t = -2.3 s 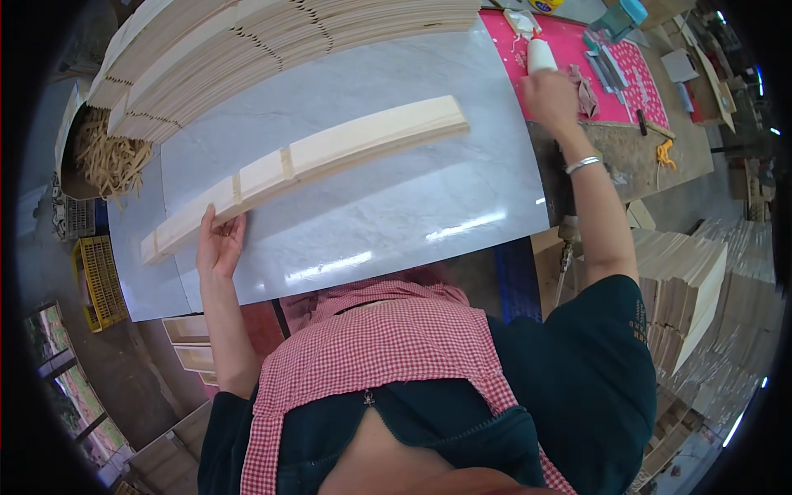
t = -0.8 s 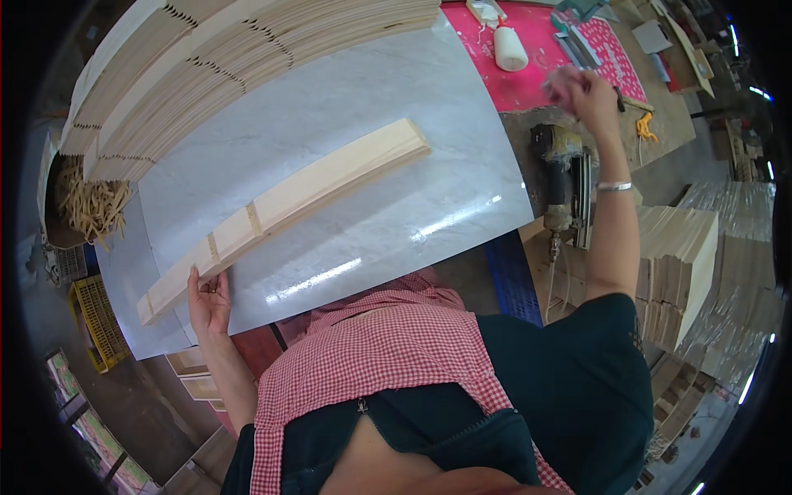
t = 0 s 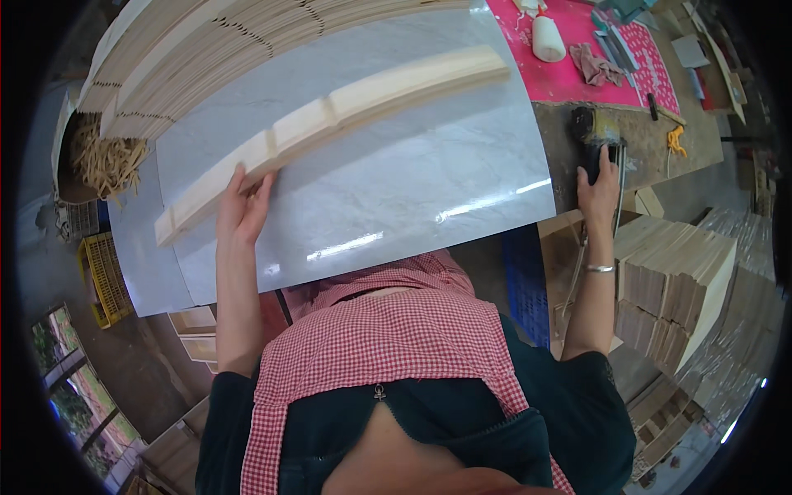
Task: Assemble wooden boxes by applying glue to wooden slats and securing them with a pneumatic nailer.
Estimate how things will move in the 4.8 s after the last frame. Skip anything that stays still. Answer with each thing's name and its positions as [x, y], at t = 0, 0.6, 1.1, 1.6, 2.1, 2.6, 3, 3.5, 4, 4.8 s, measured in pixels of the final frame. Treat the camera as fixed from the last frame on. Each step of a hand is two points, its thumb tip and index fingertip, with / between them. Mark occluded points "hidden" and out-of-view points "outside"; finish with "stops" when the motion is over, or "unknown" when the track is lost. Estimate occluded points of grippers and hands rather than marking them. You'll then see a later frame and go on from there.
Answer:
grooved wooden slat: [303, 124] [317, 104] [311, 85] [325, 128] [345, 186] [361, 231] [360, 207] stops
left hand: [239, 165]/[256, 168] [235, 165]/[223, 142] [216, 155]/[209, 129] [226, 189]/[214, 160] [243, 234]/[227, 204] [252, 268]/[233, 243] [241, 250]/[221, 231] [208, 242]/[194, 237] [195, 215]/[183, 214] [189, 184]/[180, 184]
right hand: [584, 171]/[603, 148] [471, 74]/[450, 35] [473, 62]/[454, 33] [488, 105]/[471, 74] [495, 158]/[485, 125] [492, 204]/[493, 177] [515, 172]/[520, 153] [550, 150]/[557, 140] [551, 120]/[554, 113] [545, 86]/[545, 86]

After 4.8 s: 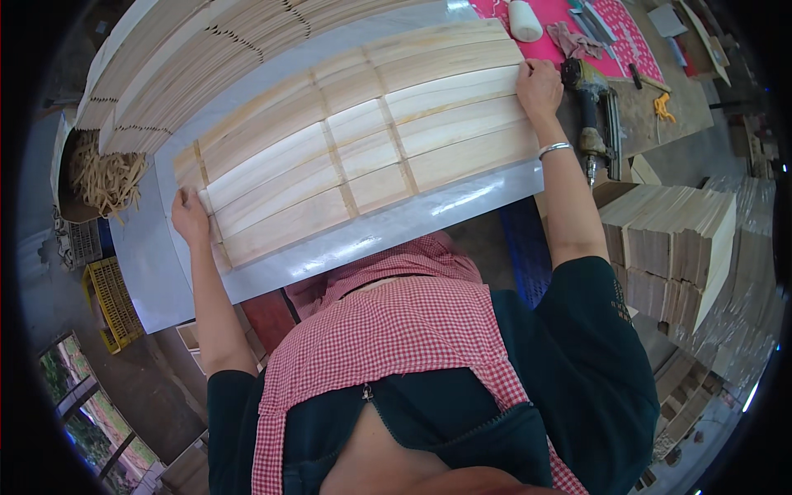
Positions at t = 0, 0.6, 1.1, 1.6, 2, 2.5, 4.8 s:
white glue bottle with red nozzle: [523, 20] [523, 20] [523, 20] [523, 20] [523, 20] [523, 20] [537, 34]
grooved wooden slat: [340, 129] [342, 126] [337, 108] stops
grooved wooden slat: [332, 100] [332, 100] [330, 102] [326, 80] stops
grooved wooden slat: [323, 77] [323, 77] [323, 77] [323, 77] [323, 74] [313, 63] [318, 56]
left hand: [189, 193]/[180, 194] [192, 188]/[182, 188] [190, 170]/[181, 167] [204, 167]/[182, 162] [401, 222]/[387, 160] unknown
right hand: [526, 64]/[527, 65] [525, 62]/[530, 61] [507, 44]/[511, 44] [498, 42]/[509, 37] [367, 58]/[367, 41] [351, 47]/[352, 37] [548, 27]/[555, 39]

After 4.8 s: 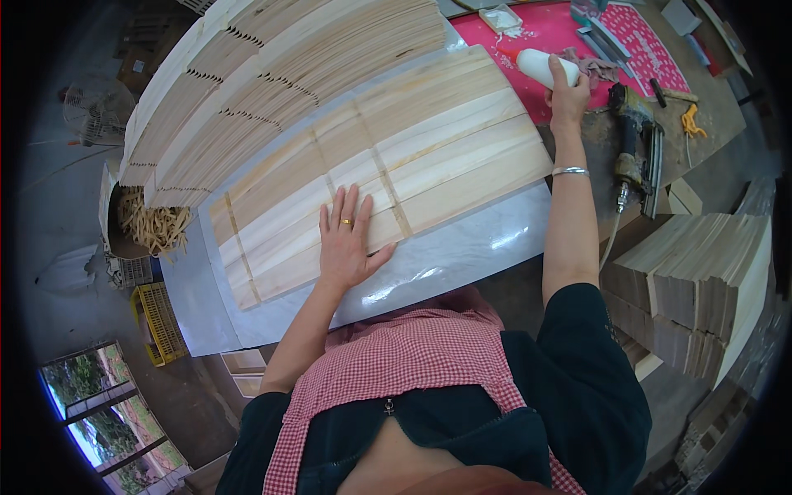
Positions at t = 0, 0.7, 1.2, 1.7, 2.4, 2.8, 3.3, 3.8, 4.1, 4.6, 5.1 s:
white glue bottle with red nozzle: [543, 68] [536, 62] [557, 85] [579, 118] [607, 178] [565, 82] [540, 63] [568, 95] [585, 126] [606, 173] [532, 149]
right hand: [553, 58]/[564, 69] [541, 52]/[557, 59] [562, 76]/[575, 79] [585, 110]/[596, 111] [616, 169]/[624, 166] [575, 74]/[584, 79] [546, 53]/[563, 58] [574, 86]/[585, 90] [593, 116]/[601, 120] [614, 161]/[622, 160] [545, 141]/[553, 137]

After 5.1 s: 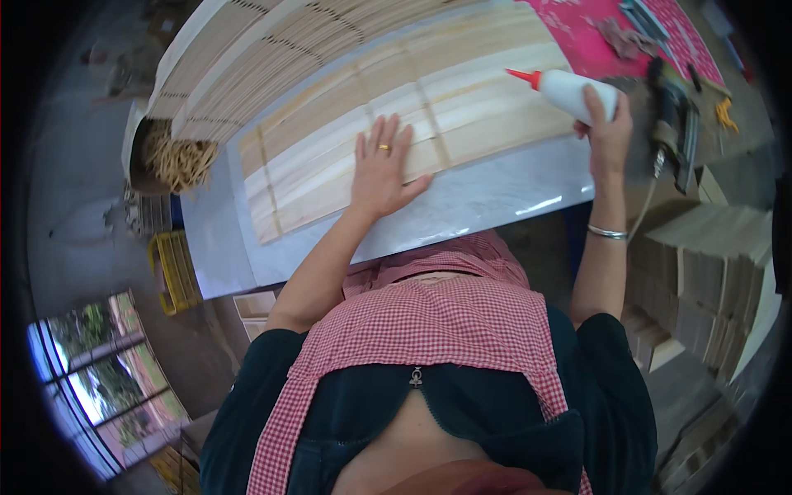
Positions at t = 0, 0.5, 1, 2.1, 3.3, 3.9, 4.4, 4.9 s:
white glue bottle with red nozzle: [573, 94] [435, 38] [474, 106] [393, 54] [451, 176] [278, 118] [280, 133] [290, 192]
left hand: [424, 176]/[403, 129] [431, 180]/[406, 128] [432, 175]/[403, 125] [339, 122]/[314, 104] [369, 162]/[346, 133] [265, 157]/[256, 144] [265, 157]/[256, 143] [272, 183]/[267, 167]
right hand: [585, 88]/[592, 89] [434, 30]/[466, 26] [473, 105]/[501, 88] [389, 45]/[420, 41] [448, 167]/[470, 154] [275, 111]/[302, 98] [279, 129]/[303, 111] [289, 189]/[306, 165]

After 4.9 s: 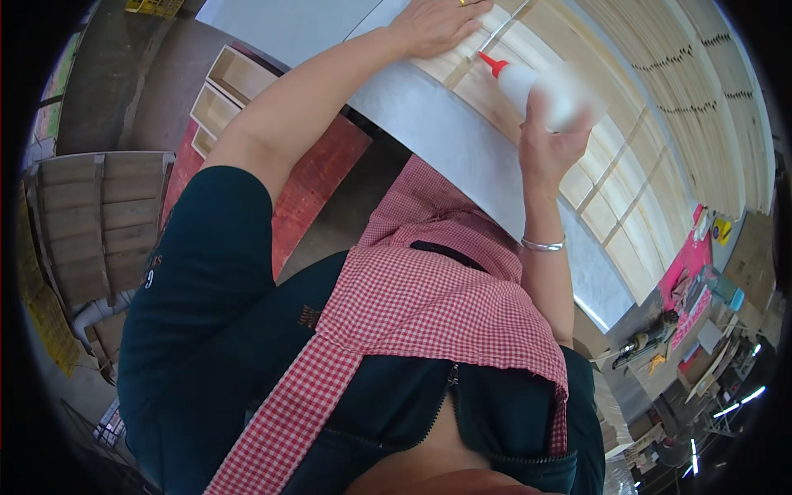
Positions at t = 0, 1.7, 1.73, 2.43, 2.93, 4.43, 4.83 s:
white glue bottle with red nozzle: [535, 92] [692, 258] stops
grooved wooden slat: [572, 200] [572, 200] [572, 200] [572, 200] [572, 200] [571, 207] [618, 195]
left hand: [483, 27]/[489, 7] [368, 43]/[365, 18] [366, 45]/[363, 19] [346, 65]/[341, 43] [349, 73]/[343, 50] [407, 91]/[440, 36] [417, 103]/[409, 95]
right hand: [537, 89]/[565, 98] [684, 237]/[693, 221] [684, 236]/[692, 220] [672, 243]/[680, 225] [682, 285]/[681, 287] [607, 289]/[623, 273] [642, 285]/[650, 287]

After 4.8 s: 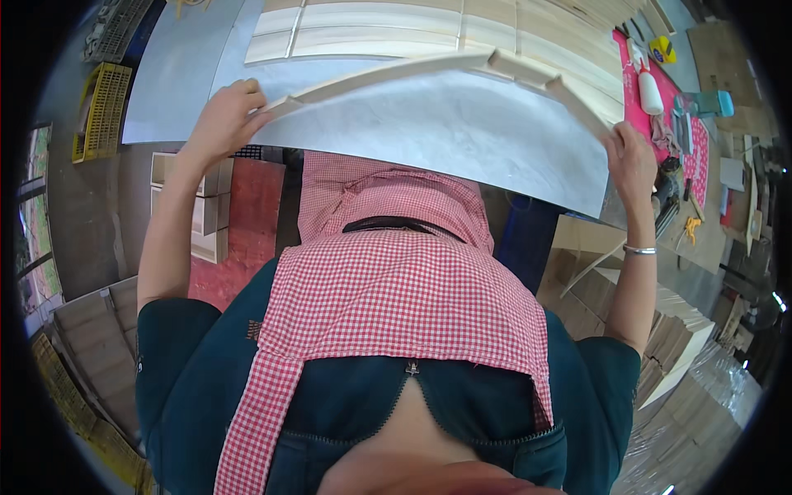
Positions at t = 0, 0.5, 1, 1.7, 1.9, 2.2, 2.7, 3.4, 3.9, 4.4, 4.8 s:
pneumatic nailer: [667, 192] [667, 192] [667, 192] [667, 192] [667, 192] [667, 192] [667, 192] [667, 192] [668, 181] [612, 225] [528, 199]
grooved wooden slat: [470, 59] [479, 26] [457, 112] [462, 113] [468, 115] [463, 116] [459, 113] [442, 116] [482, 92] [514, 72] [500, 69]
left hand: [263, 112]/[256, 111] [349, 78]/[366, 39] [380, 95]/[389, 62] [370, 137]/[386, 70] [370, 138]/[389, 72] [370, 140]/[388, 74] [366, 147]/[376, 79] [358, 149]/[370, 77] [397, 146]/[383, 81] [433, 124]/[416, 58] [429, 133]/[409, 64]
right hand: [600, 141]/[609, 136] [519, 107]/[515, 90] [454, 150]/[465, 143] [413, 147]/[431, 133] [366, 137]/[389, 122] [364, 137]/[376, 122] [384, 140]/[359, 128] [605, 171]/[609, 167] [656, 162]/[662, 167] [573, 227]/[593, 209] [490, 223]/[511, 199]

